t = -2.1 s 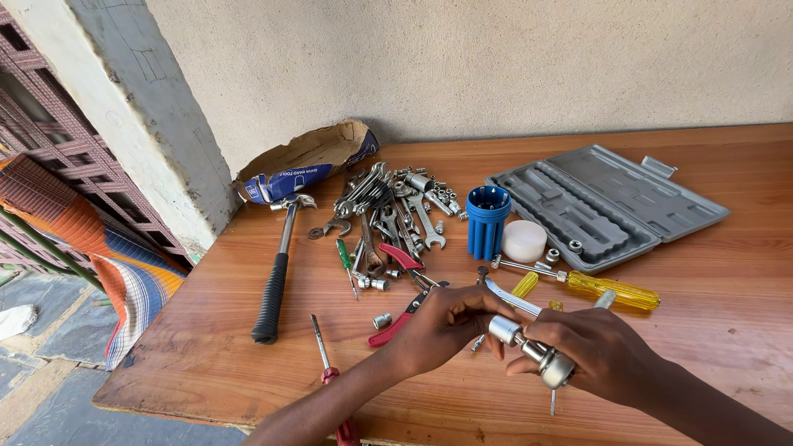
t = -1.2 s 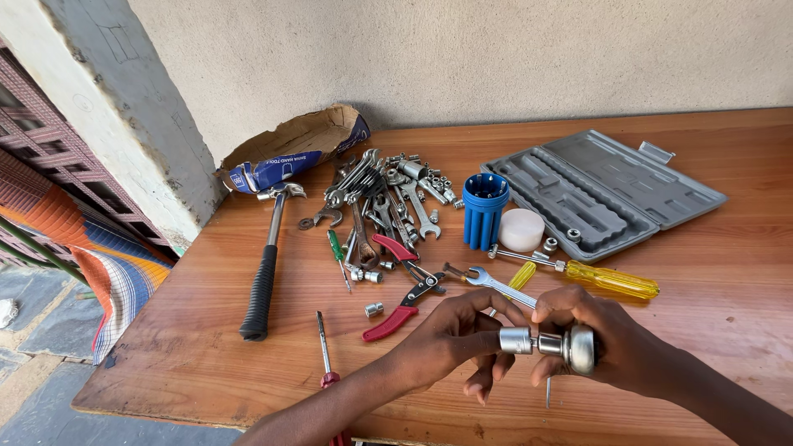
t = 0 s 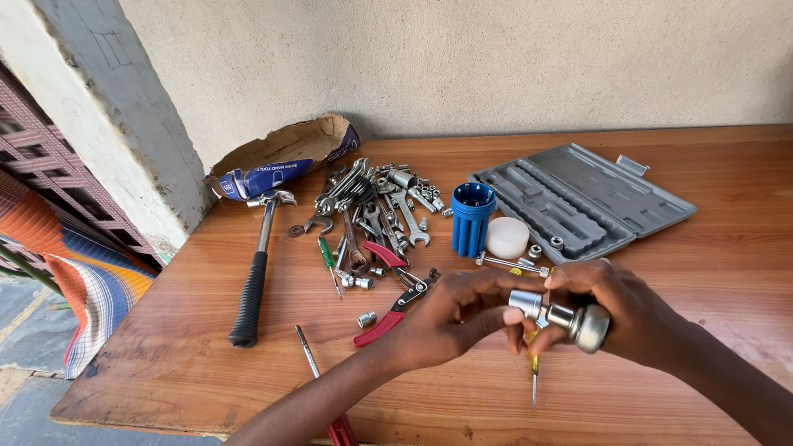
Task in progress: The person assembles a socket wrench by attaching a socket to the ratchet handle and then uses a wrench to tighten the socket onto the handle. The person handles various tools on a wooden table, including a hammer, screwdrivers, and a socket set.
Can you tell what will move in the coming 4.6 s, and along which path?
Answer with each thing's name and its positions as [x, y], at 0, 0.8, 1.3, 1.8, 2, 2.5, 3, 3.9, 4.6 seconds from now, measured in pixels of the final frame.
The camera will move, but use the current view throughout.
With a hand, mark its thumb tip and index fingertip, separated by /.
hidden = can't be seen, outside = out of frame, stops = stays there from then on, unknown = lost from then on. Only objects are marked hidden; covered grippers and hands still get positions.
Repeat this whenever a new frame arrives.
chrome ratchet handle with socket: [585, 326] [591, 368] [578, 369] [575, 377] [575, 375] [570, 368] [575, 376] [568, 281] [566, 283]
left hand: [517, 319]/[543, 290] [512, 361]/[542, 335] [502, 358]/[532, 329] [509, 361]/[527, 336] [508, 363]/[529, 334] [514, 355]/[532, 326] [523, 368]/[541, 337] [432, 282]/[436, 268] [439, 277]/[449, 258]
right hand: [545, 345]/[554, 284] [558, 368]/[554, 335] [561, 342]/[554, 332] [550, 345]/[543, 335] [550, 345]/[541, 335] [550, 330]/[546, 324] [552, 344]/[567, 338] [535, 304]/[557, 265] [533, 303]/[560, 263]

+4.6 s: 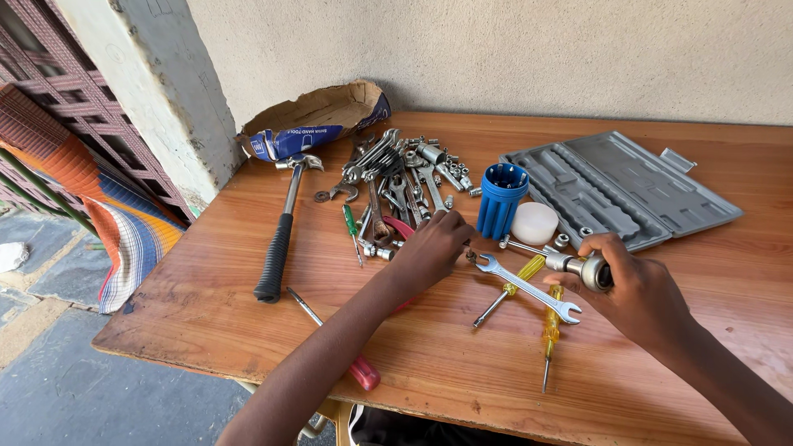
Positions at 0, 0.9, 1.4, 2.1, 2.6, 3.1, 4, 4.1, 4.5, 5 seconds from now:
chrome ratchet handle with socket: [592, 273] [597, 275] [595, 276] [590, 272] [579, 269] [549, 243] [509, 231] [506, 231] [502, 233] [501, 237]
left hand: [460, 254]/[472, 236] [472, 260]/[497, 246] [481, 258]/[496, 244] [481, 259]/[495, 245] [482, 261]/[496, 242] [483, 265]/[492, 246] [484, 264]/[482, 250] [483, 263]/[482, 249] [479, 262]/[482, 250] [488, 261]/[489, 241]
right hand: [555, 289]/[589, 252] [558, 290]/[591, 251] [555, 291]/[590, 254] [548, 286]/[574, 257] [539, 285]/[564, 261] [524, 258]/[534, 246] [488, 248]/[493, 232] [486, 247]/[491, 232] [483, 249]/[491, 233] [473, 254]/[493, 221]

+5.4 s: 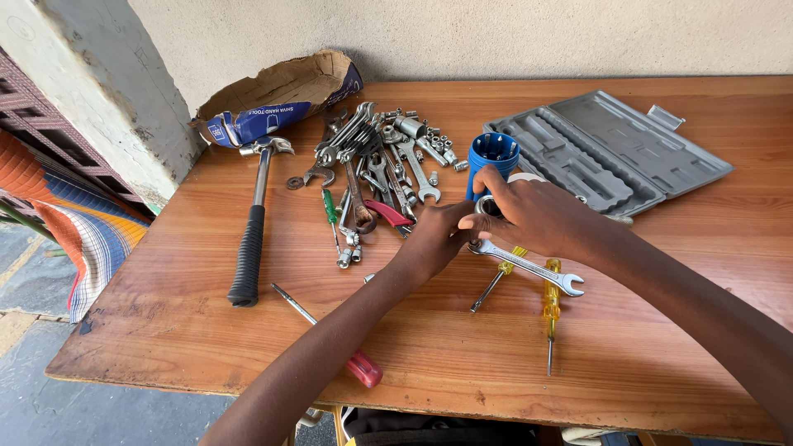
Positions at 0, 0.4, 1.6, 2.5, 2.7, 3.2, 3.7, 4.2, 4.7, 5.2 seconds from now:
chrome ratchet handle with socket: [491, 207] [490, 205] [500, 221] [540, 234] [541, 228] [542, 229] [523, 257] [531, 342] [532, 363] [531, 375]
left hand: [479, 233]/[475, 223] [476, 230]/[477, 219] [485, 240]/[491, 218] [497, 240]/[493, 224] [499, 241]/[490, 230] [496, 241]/[492, 226] [480, 254]/[496, 235] [463, 222]/[482, 206] [474, 237]/[501, 196] [474, 371]/[455, 342]
right hand: [467, 225]/[484, 193] [467, 221]/[483, 190] [474, 246]/[493, 212] [545, 251]/[541, 226] [553, 247]/[544, 218] [551, 244]/[543, 216] [547, 267]/[533, 246] [579, 357]/[545, 333] [544, 378]/[531, 359] [546, 404]/[530, 369]

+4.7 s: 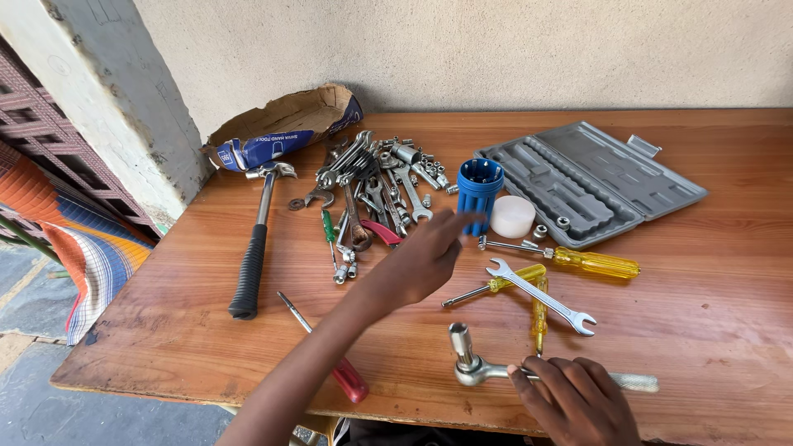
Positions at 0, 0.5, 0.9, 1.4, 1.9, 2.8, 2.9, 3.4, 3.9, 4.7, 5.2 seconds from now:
chrome ratchet handle with socket: [520, 373] [520, 385] [506, 388] [513, 349] [512, 344] [488, 336] [488, 335] [487, 333] [492, 336] [501, 345] [501, 345]
small rusty bolt with nut: hidden hidden hidden hidden [468, 242] [455, 294] [458, 295] [461, 290] [467, 284] [458, 283] [449, 295]
left hand: [464, 252]/[488, 214] [462, 376]/[446, 349] [461, 382]/[451, 350] [458, 338]/[452, 312] [470, 254]/[484, 243] [467, 300]/[471, 277] [467, 301]/[472, 278] [461, 308]/[465, 286] [468, 302]/[473, 284] [434, 321]/[455, 287] [438, 320]/[446, 298]
right hand: [533, 389]/[520, 370] [535, 414]/[519, 380] [532, 414]/[522, 389] [527, 369]/[532, 348] [515, 310]/[523, 292] [493, 358]/[497, 331] [493, 357]/[497, 330] [492, 350]/[499, 327] [496, 343]/[494, 305] [497, 290]/[463, 267] [483, 302]/[447, 282]

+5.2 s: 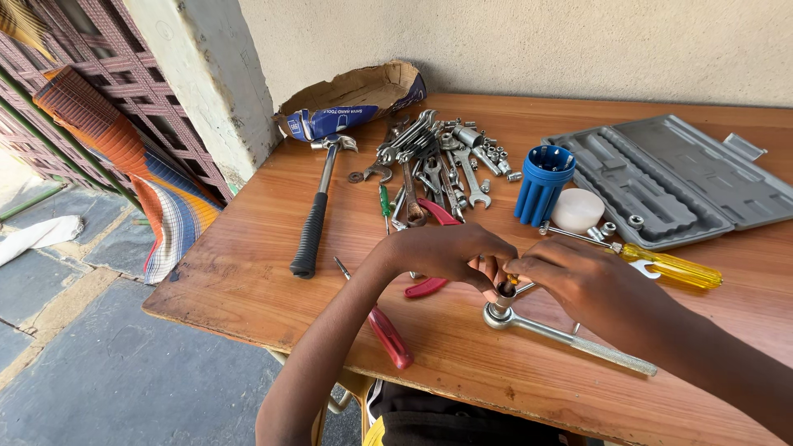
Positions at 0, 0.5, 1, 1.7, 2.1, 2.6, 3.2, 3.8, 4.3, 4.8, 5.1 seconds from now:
chrome ratchet handle with socket: [563, 337] [566, 337] [552, 340] [506, 341] [498, 337] [491, 341] stops
silver double open-end wrench: [642, 266] [642, 266] [642, 266] [642, 266] [642, 266] [596, 256] [601, 255] [600, 256] [596, 255] [574, 253] [570, 248]
small rusty bolt with nut: [511, 280] [508, 277] [508, 268] [520, 250] stops
left hand: [495, 304]/[506, 283] [492, 327]/[511, 297] [492, 320]/[514, 302] [494, 277]/[501, 265] [515, 296]/[505, 269] [525, 315]/[505, 261] [525, 278]/[525, 242] [525, 260]/[524, 247] [522, 258]/[521, 247] [517, 258]/[516, 247] [520, 266]/[510, 250]
right hand: [546, 291]/[510, 267] [537, 290]/[507, 252] [584, 382]/[577, 336] [508, 435]/[496, 387] [564, 313]/[558, 296] [591, 268]/[587, 246] [582, 272]/[581, 248] [592, 275]/[587, 250] [588, 276]/[585, 252] [578, 263]/[561, 239] [576, 258]/[555, 235]

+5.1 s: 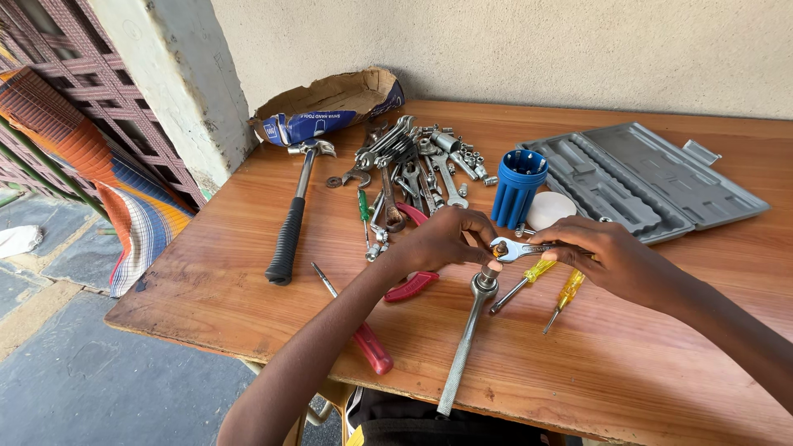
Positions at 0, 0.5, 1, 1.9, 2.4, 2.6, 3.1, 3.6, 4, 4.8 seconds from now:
chrome ratchet handle with socket: [465, 342] [465, 342] [465, 342] [475, 307] [484, 303] [486, 303] [486, 303] [463, 337] stops
silver double open-end wrench: [538, 249] [535, 260] [532, 266] [533, 270] [531, 273] [536, 273] [543, 270] [542, 273] [552, 268] [548, 289]
small rusty bolt with nut: [499, 250] [498, 250] [498, 246] [495, 247] [495, 247] [495, 247] [495, 247] [495, 247] [448, 258] [496, 235]
left hand: [495, 269]/[486, 253] [493, 266]/[494, 251] [494, 268]/[493, 250] [503, 391]/[471, 325] [525, 397]/[488, 335] [500, 377]/[489, 335] [479, 364]/[487, 334] [439, 267]/[458, 242] [437, 257]/[448, 249] [495, 251]/[493, 245]
right hand: [548, 261]/[528, 239] [545, 278]/[538, 250] [534, 284]/[533, 259] [532, 285]/[533, 263] [524, 285]/[531, 266] [529, 286]/[535, 267] [538, 283]/[541, 263] [541, 288]/[546, 269] [553, 284]/[556, 261] [526, 300]/[543, 298]

